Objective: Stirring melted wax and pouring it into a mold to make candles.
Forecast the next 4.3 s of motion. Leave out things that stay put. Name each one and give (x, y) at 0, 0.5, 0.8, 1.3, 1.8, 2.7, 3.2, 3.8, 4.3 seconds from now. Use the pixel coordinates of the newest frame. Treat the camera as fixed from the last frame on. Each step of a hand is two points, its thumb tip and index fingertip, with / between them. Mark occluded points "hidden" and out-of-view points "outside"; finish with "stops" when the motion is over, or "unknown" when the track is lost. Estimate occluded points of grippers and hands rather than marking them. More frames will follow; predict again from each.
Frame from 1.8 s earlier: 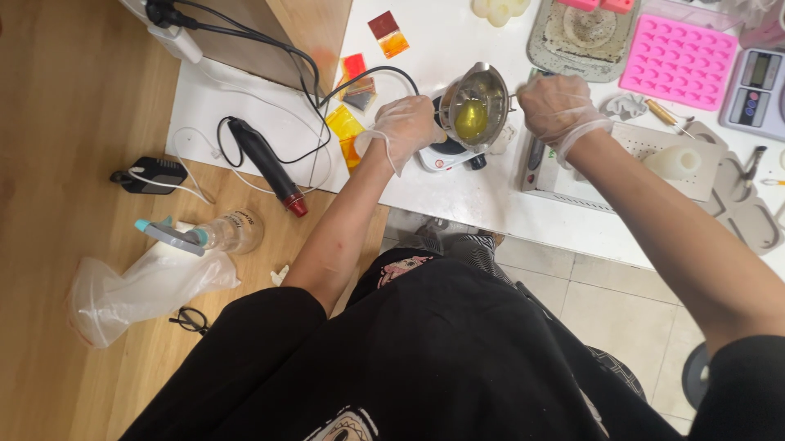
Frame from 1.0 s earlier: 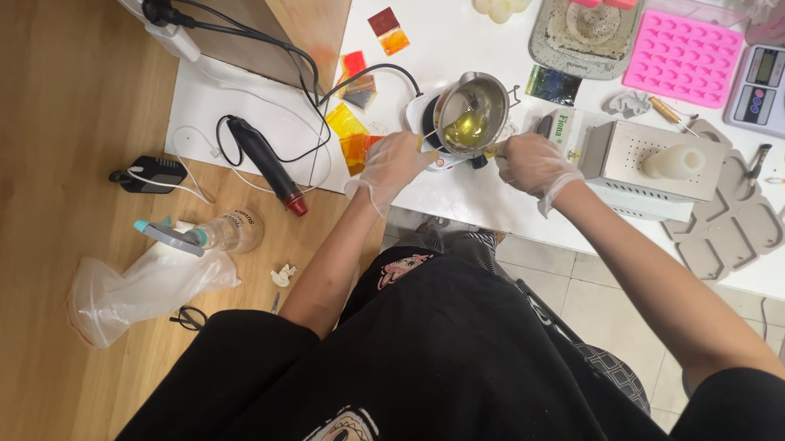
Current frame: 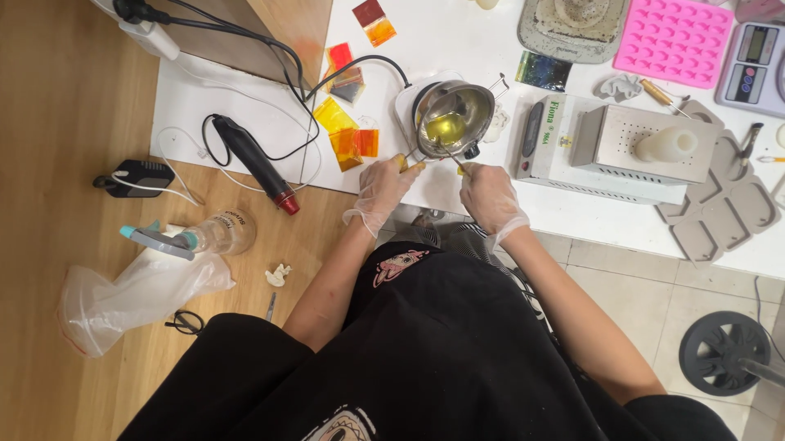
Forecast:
long gold stirring spoon: (453, 158) (457, 156) (455, 152) (457, 152) (457, 152) (496, 124) (480, 125) (485, 122) (488, 132)
left hand: (420, 167)/(405, 174) (421, 165)/(404, 173) (422, 165)/(405, 174) (422, 165)/(406, 176) (423, 165)/(404, 177) (427, 156)/(407, 162) (429, 151)/(405, 161) (371, 160)/(363, 164) (400, 216)/(379, 184)
right hand: (468, 182)/(458, 171) (467, 177)/(457, 170) (464, 174)/(461, 170) (462, 172)/(463, 169) (464, 163)/(453, 162) (517, 144)/(516, 152) (487, 147)/(493, 150) (485, 142)/(499, 133) (491, 144)/(501, 138)

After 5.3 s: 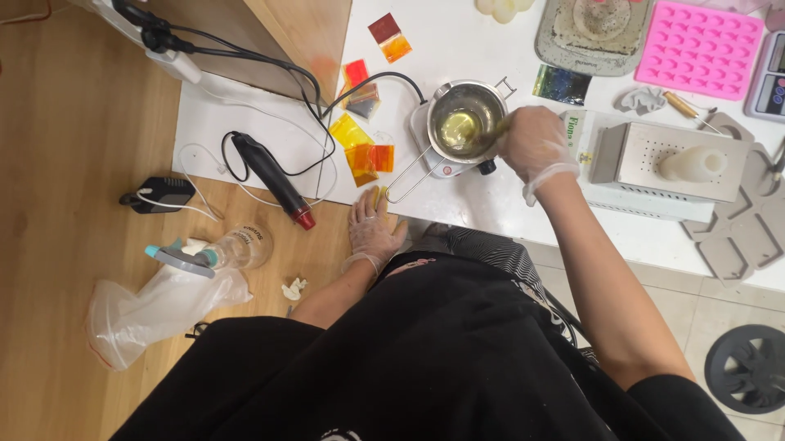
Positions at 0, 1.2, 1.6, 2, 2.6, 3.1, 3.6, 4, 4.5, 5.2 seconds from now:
steel melting pot with wire handle: (467, 121) (467, 121) (467, 121) (467, 121) (467, 121) (467, 121) (467, 121) (467, 121) (460, 107) (465, 106)
long gold stirring spoon: (493, 132) (488, 134) (491, 122) (493, 120) (489, 127) (486, 126) (486, 122) (482, 115) (487, 111) (469, 121)
left hand: (406, 224)/(385, 193) (405, 223)/(385, 191) (404, 224)/(385, 192) (403, 226)/(385, 193) (404, 224)/(385, 192) (404, 223)/(385, 190) (377, 201)/(368, 183) (426, 148)/(413, 151) (430, 160)/(423, 170) (430, 168)/(423, 178)
right hand: (499, 145)/(498, 141) (489, 149)/(486, 136) (495, 140)/(492, 135) (497, 143)/(507, 136) (485, 144)/(481, 138) (489, 142)/(487, 136) (489, 145)/(494, 138) (485, 137)/(496, 126) (490, 127)/(481, 113) (464, 162)/(470, 159)

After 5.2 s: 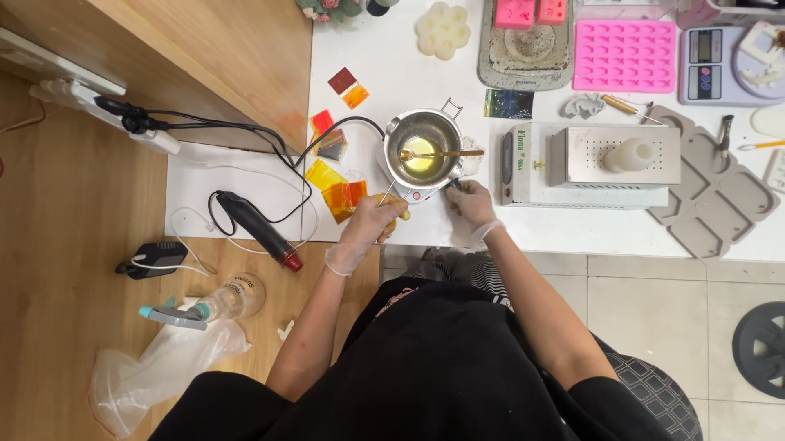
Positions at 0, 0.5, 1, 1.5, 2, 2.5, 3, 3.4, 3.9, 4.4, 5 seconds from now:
steel melting pot with wire handle: (422, 149) (484, 124) (693, 121) outside (770, 144) (743, 122) (733, 117) (742, 122) (741, 118) (744, 122) (718, 109)
long gold stirring spoon: (442, 154) (473, 135) (583, 126) (602, 122) (614, 89) (599, 53) (617, 39) (621, 51) (612, 65) (601, 63) (617, 58)
left hand: (406, 205)/(401, 215) (439, 193)/(432, 205) (568, 191)/(559, 199) (624, 212)/(613, 219) (619, 199)/(608, 208) (607, 173)/(595, 179) (596, 170)/(591, 172) (599, 174)/(590, 178) (596, 171)/(591, 175) (598, 171)/(594, 176) (592, 159)/(578, 159)
right hand: (443, 192)/(449, 188) (451, 210)/(462, 183) (667, 167)/(676, 142) (744, 127)/(734, 135) (731, 129)/(729, 109) (707, 108)/(703, 104) (739, 83)/(733, 75) (746, 87)/(742, 75) (729, 106)/(723, 95) (713, 108)/(704, 101) (741, 112)/(741, 97)

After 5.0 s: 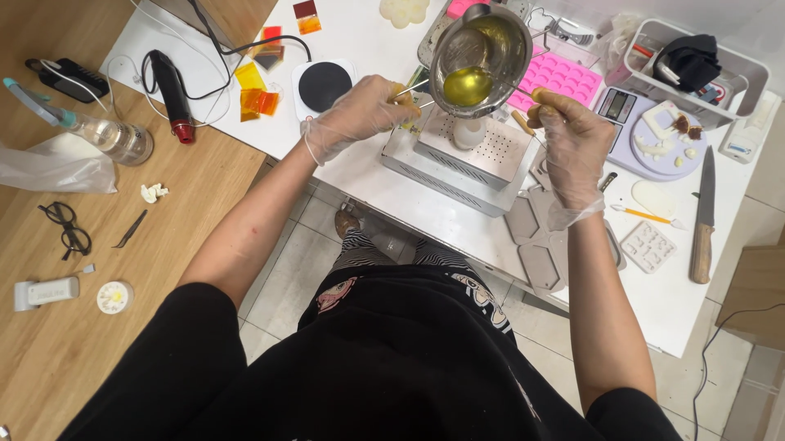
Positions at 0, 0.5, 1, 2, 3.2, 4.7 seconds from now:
long gold stirring spoon: (514, 88) (516, 95) (520, 97) (523, 99) stops
left hand: (416, 117)/(409, 118) (414, 116)/(410, 117) (416, 115)/(411, 112) (421, 112)/(412, 110) (420, 110)/(411, 107) (417, 106)/(410, 102)
right hand: (543, 110)/(541, 92) (546, 119)/(547, 102) (552, 121)/(551, 105) stops

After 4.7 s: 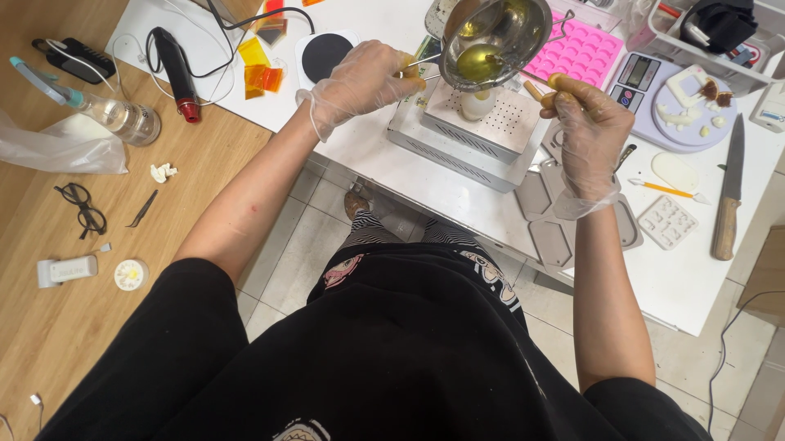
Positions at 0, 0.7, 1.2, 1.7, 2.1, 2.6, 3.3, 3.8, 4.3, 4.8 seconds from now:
steel melting pot with wire handle: (495, 39) (497, 38) (500, 38) (501, 36) (502, 35) (504, 31) (508, 28) (512, 27) (513, 27) (507, 32)
long gold stirring spoon: (530, 74) (531, 72) (534, 71) (534, 70) (536, 70) (536, 68) (540, 65) (543, 60) (538, 74) (538, 81)
right hand: (560, 96)/(558, 79) (562, 95)/(560, 78) (563, 94)/(563, 75) (565, 94)/(565, 76) (565, 95)/(565, 76) (566, 93)/(567, 75) (573, 94)/(572, 74) (577, 90)/(578, 72) (569, 96)/(568, 81) (566, 107)/(567, 92)

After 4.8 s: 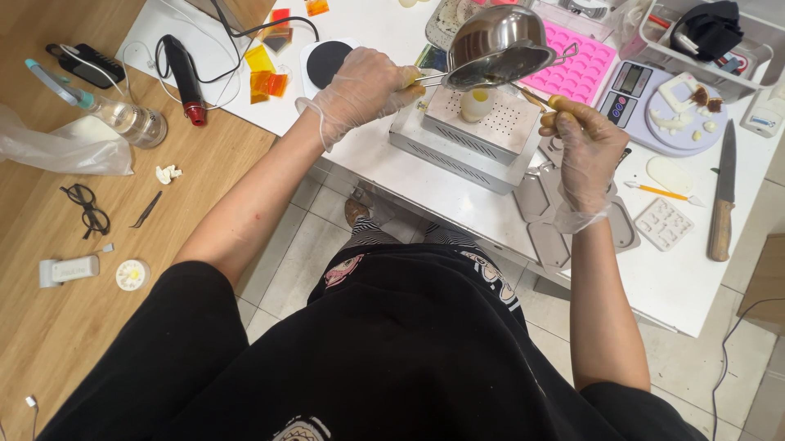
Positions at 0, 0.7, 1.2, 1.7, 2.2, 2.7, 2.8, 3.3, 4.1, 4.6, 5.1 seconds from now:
steel melting pot with wire handle: (498, 47) (500, 46) (501, 48) (502, 49) (500, 53) (499, 55) (498, 54) (497, 55) (498, 49) (501, 51) (472, 35)
long gold stirring spoon: (530, 92) (530, 93) (527, 97) (533, 93) (545, 86) (521, 106) (519, 107) (531, 110) (527, 114) (517, 106) (535, 105)
right hand: (558, 115)/(558, 102) (557, 116)/(559, 102) (554, 120)/(554, 107) (555, 116)/(556, 103) (566, 110)/(566, 96) (547, 131)/(547, 119) (546, 133)/(546, 123) (562, 137)/(562, 124) (574, 131)/(568, 122) (563, 118)/(556, 111) (581, 126)/(576, 114)

